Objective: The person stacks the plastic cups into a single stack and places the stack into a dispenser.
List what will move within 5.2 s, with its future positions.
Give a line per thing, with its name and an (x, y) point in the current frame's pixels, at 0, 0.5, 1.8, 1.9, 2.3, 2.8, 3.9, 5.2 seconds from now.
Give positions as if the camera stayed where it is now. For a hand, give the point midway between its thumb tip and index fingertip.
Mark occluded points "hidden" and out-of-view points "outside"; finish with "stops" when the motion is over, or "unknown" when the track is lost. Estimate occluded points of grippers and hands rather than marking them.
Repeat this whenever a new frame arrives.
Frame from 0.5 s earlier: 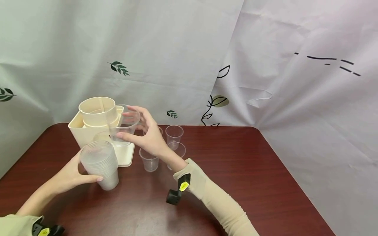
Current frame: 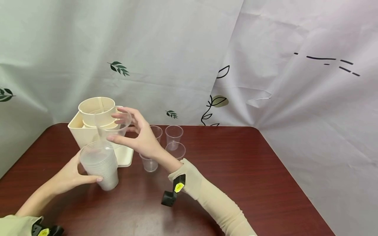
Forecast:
clear plastic cup: (113, 128) (104, 130) (94, 141) (95, 143) (95, 150) (95, 154) (97, 159) hidden
right hand: (108, 123) (103, 123) (93, 135) (92, 137) (91, 142) (92, 145) (95, 148) (119, 146)

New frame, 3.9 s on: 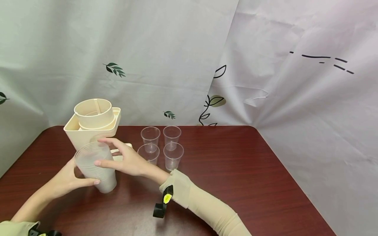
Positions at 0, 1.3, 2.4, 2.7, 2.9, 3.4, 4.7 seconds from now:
right hand: (92, 152) (117, 149) (161, 146) (167, 146) (171, 147) (173, 151) (169, 155)

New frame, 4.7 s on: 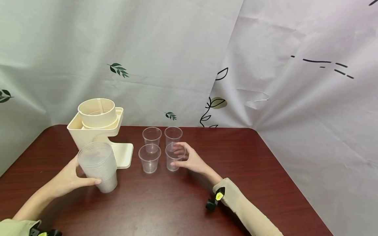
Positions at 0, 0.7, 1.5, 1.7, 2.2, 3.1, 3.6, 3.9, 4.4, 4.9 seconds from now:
clear plastic cup: (174, 157) (174, 152) (164, 142) (161, 140) (152, 136) (131, 127) (114, 123) (104, 126) (97, 134) (95, 141)
right hand: (170, 155) (168, 150) (161, 139) (159, 138) (147, 132) (127, 122) (113, 117) (104, 119) (97, 126) (94, 133)

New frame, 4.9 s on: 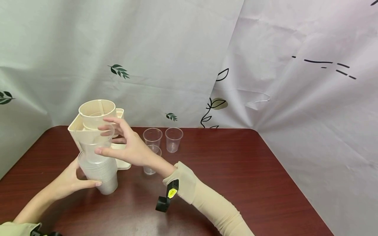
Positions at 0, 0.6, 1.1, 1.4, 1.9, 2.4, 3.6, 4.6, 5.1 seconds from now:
clear plastic cup: (96, 142) (96, 154) (96, 159) (96, 161) (97, 163) hidden hidden hidden hidden
right hand: (95, 135) (94, 147) (95, 151) (96, 152) (98, 154) (105, 152) (158, 131) (175, 129) (172, 133)

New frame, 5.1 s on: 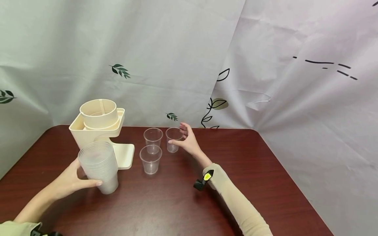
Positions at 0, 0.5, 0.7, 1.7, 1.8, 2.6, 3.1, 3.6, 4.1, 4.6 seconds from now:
clear plastic cup: (174, 140) (173, 140) (174, 140) (175, 141) (176, 141) (173, 134) (165, 129) (153, 124) (137, 120) (119, 121)
right hand: (173, 132) (171, 135) (170, 136) (171, 136) (172, 135) (168, 127) (159, 123) (148, 116) (134, 113) (116, 115)

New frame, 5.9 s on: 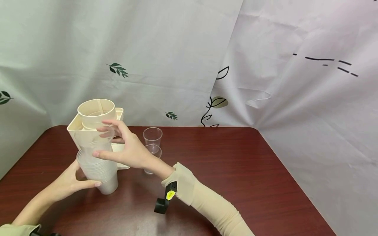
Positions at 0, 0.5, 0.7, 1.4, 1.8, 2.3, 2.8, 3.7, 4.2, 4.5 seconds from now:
clear plastic cup: (94, 145) (95, 151) (94, 155) (95, 161) (95, 162) hidden hidden hidden hidden hidden
right hand: (93, 138) (93, 144) (93, 147) (95, 149) (96, 150) (103, 150) (126, 148) (150, 152) (148, 156) (147, 158)

